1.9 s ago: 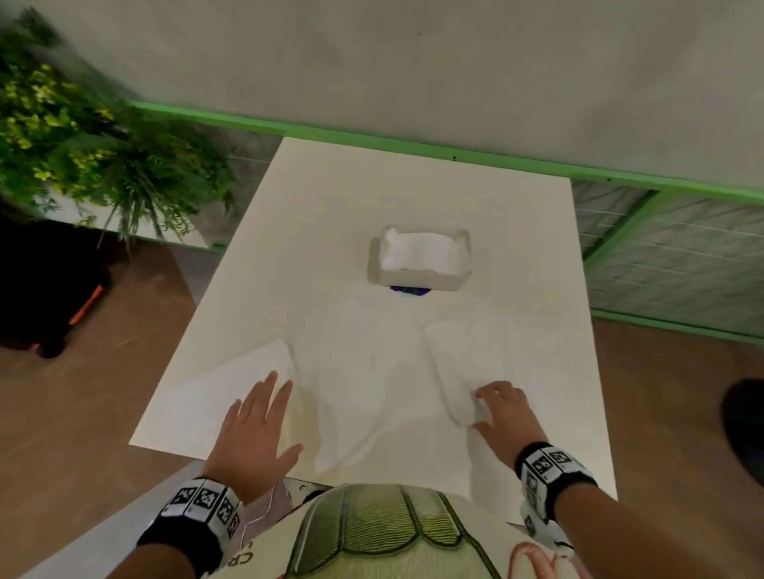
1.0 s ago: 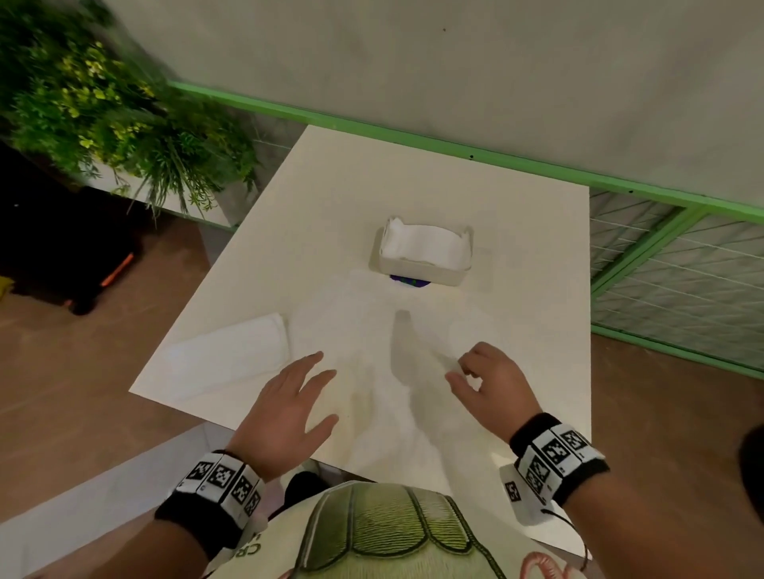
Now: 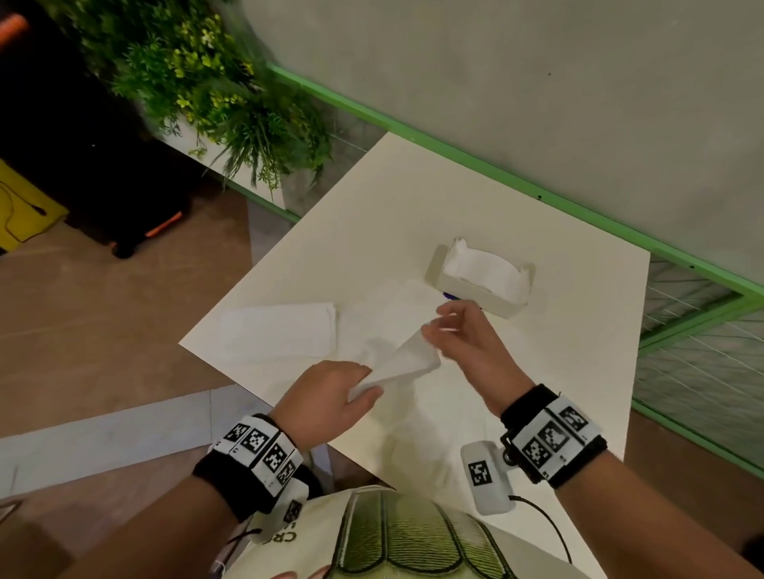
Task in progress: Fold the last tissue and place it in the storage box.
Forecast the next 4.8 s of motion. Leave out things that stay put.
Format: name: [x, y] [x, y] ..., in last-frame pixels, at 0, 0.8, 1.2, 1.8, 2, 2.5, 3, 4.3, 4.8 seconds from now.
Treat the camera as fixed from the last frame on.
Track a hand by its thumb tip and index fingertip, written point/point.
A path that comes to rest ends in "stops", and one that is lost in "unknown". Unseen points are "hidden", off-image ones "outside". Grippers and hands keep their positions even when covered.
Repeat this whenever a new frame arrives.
white tissue: [400, 362] [289, 356] [276, 332] [270, 336] [268, 334] [268, 335] [278, 329] stops
white tissue: hidden hidden hidden hidden hidden hidden hidden [478, 387] [488, 402]
left hand: [380, 387]/[365, 397] [252, 351]/[247, 351] [239, 320]/[237, 330] [232, 331]/[233, 325] [225, 321]/[226, 320] [225, 318]/[225, 322] [230, 315]/[231, 312] [277, 395]/[282, 384] [300, 426]/[298, 421]
right hand: [425, 327]/[435, 315] [332, 341]/[331, 341] [315, 317]/[324, 329] [307, 322]/[314, 305] [307, 319]/[303, 299] [309, 313]/[307, 309] [319, 307]/[318, 312] [481, 443]/[492, 423] [503, 427]/[503, 430]

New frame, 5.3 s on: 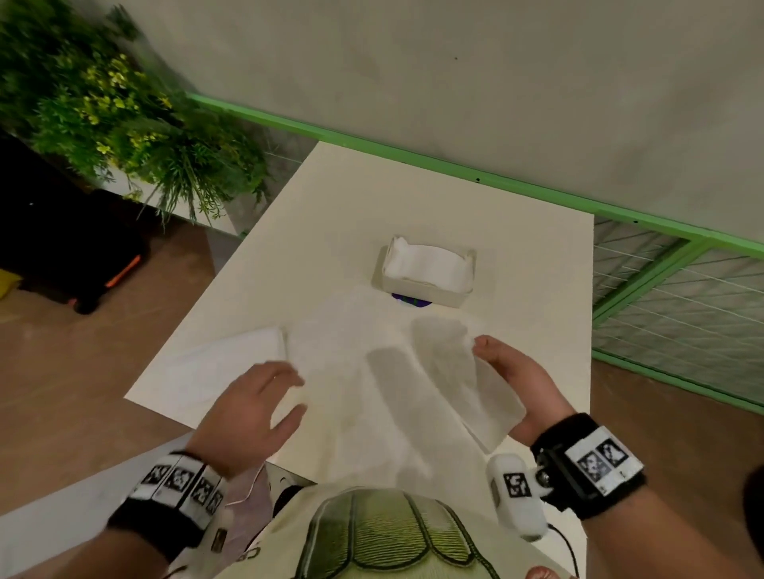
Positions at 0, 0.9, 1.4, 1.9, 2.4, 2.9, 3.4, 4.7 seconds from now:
white tissue: [463, 380] [353, 359] [309, 387] [234, 391] [227, 367] [228, 360] stops
left hand: [303, 406]/[302, 386] [342, 345]/[329, 283] [276, 371]/[287, 320] [192, 384]/[187, 388] [178, 358]/[177, 349] [164, 350]/[170, 340] [240, 390]/[250, 387] [392, 401]/[392, 385]
right hand: [471, 353]/[477, 360] [375, 371]/[383, 342] [306, 373]/[325, 372] [259, 364]/[272, 368] [266, 348]/[265, 338] [301, 341]/[305, 334] [409, 496]/[413, 473] [442, 375]/[445, 374]

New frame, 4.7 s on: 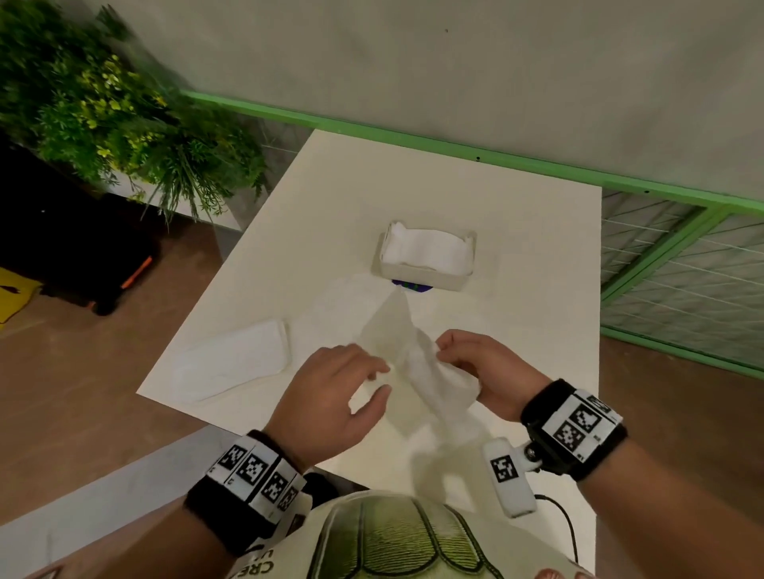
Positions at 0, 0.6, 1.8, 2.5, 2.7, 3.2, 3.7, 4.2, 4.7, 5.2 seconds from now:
white tissue: [424, 364] [403, 370] [247, 367] [226, 359] [228, 362] [226, 355] stops
white tissue: hidden hidden hidden hidden hidden hidden [386, 400] [393, 409] [433, 382] [415, 350]
left hand: [385, 387]/[385, 371] [395, 372]/[385, 345] [189, 374]/[195, 361] [168, 358]/[162, 344] [171, 365]/[167, 351] [198, 402]/[211, 381] [216, 400]/[227, 394] [287, 411]/[295, 409] [392, 402]/[380, 351] [364, 369]/[369, 362]
right hand: [438, 358]/[440, 358] [400, 336]/[402, 344] [256, 331]/[289, 340] [268, 344]/[269, 340] [270, 343]/[273, 337] [288, 354]/[289, 350] [396, 479]/[423, 444] [429, 430]/[429, 432] [428, 339]/[424, 339] [434, 310]/[426, 317]

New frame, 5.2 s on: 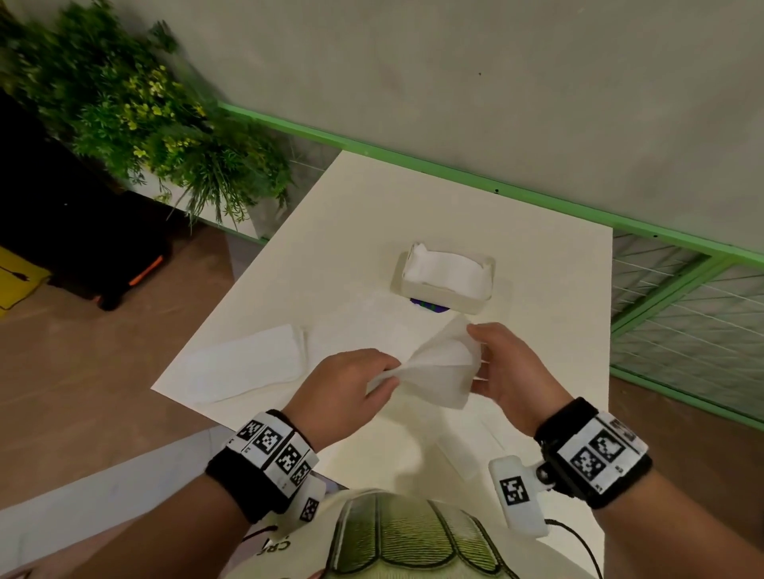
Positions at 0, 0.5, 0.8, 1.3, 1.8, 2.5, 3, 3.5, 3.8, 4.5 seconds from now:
white tissue: [439, 367] [391, 385] [368, 385] [264, 373] [239, 367] [238, 363] [237, 360] stops
white tissue: hidden hidden hidden hidden hidden hidden hidden hidden [391, 380] [435, 411]
left hand: [394, 380]/[397, 374] [378, 396]/[368, 383] [338, 386]/[320, 386] [229, 339]/[228, 355] [204, 362]/[202, 356] [207, 353]/[205, 356] [204, 356]/[203, 358] [198, 349]/[191, 344] [197, 357]/[200, 352] [315, 403]/[318, 400]
right hand: [467, 328]/[454, 335] [408, 387]/[406, 383] [384, 369]/[373, 354] [290, 347]/[299, 358] [278, 335]/[277, 339] [283, 342]/[276, 338] [287, 334]/[288, 338] [305, 318]/[307, 322] [400, 402]/[410, 384] [472, 439]/[481, 450]

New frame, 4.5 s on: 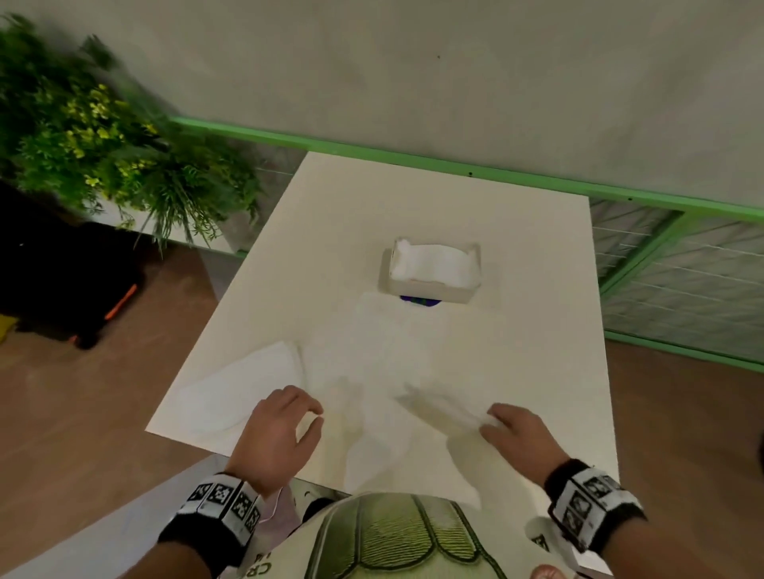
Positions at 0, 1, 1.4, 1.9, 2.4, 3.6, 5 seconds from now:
white tissue: [442, 408] [328, 375] [208, 376] [210, 395] [228, 385] [224, 393] [224, 393]
white tissue: hidden hidden hidden hidden hidden [370, 374] [418, 388]
left hand: [319, 422]/[322, 418] [289, 379]/[291, 373] [212, 382]/[203, 383] [173, 397]/[169, 408] [190, 390]/[191, 414] [171, 404]/[170, 402] [371, 388]/[375, 396]
right hand: [482, 431]/[493, 441] [324, 335]/[327, 345] [221, 399]/[228, 364] [255, 360]/[257, 365] [274, 358]/[274, 355] [390, 432]/[392, 407] [453, 383]/[430, 384]

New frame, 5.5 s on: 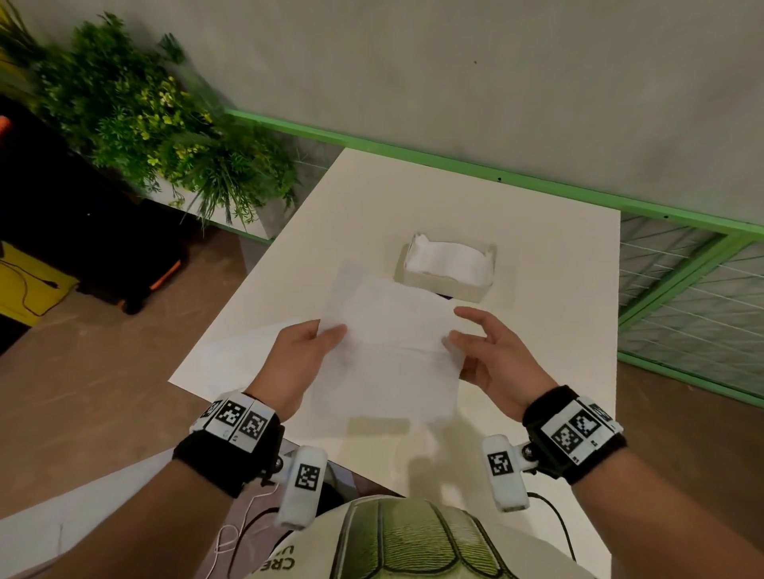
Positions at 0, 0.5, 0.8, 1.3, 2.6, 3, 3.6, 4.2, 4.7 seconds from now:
white tissue: [389, 349] [391, 360] [382, 358] [337, 354] [254, 357] stops
white tissue: hidden hidden hidden hidden [413, 342] [413, 342] [413, 342] [425, 367] [412, 365]
left hand: [341, 328]/[351, 338] [335, 322]/[334, 284] [316, 321]/[323, 281] [289, 349]/[292, 341] [205, 361]/[203, 348] [202, 352]/[196, 357] [218, 381]/[210, 389] [333, 379]/[333, 379] [413, 338]/[411, 333]
right hand: [450, 338]/[453, 313] [442, 356]/[438, 339] [437, 347]/[435, 332] [379, 328]/[378, 326] [295, 334]/[293, 317] [325, 326]/[327, 313] [415, 400]/[419, 392] [432, 361]/[443, 380] [430, 303]/[413, 330]

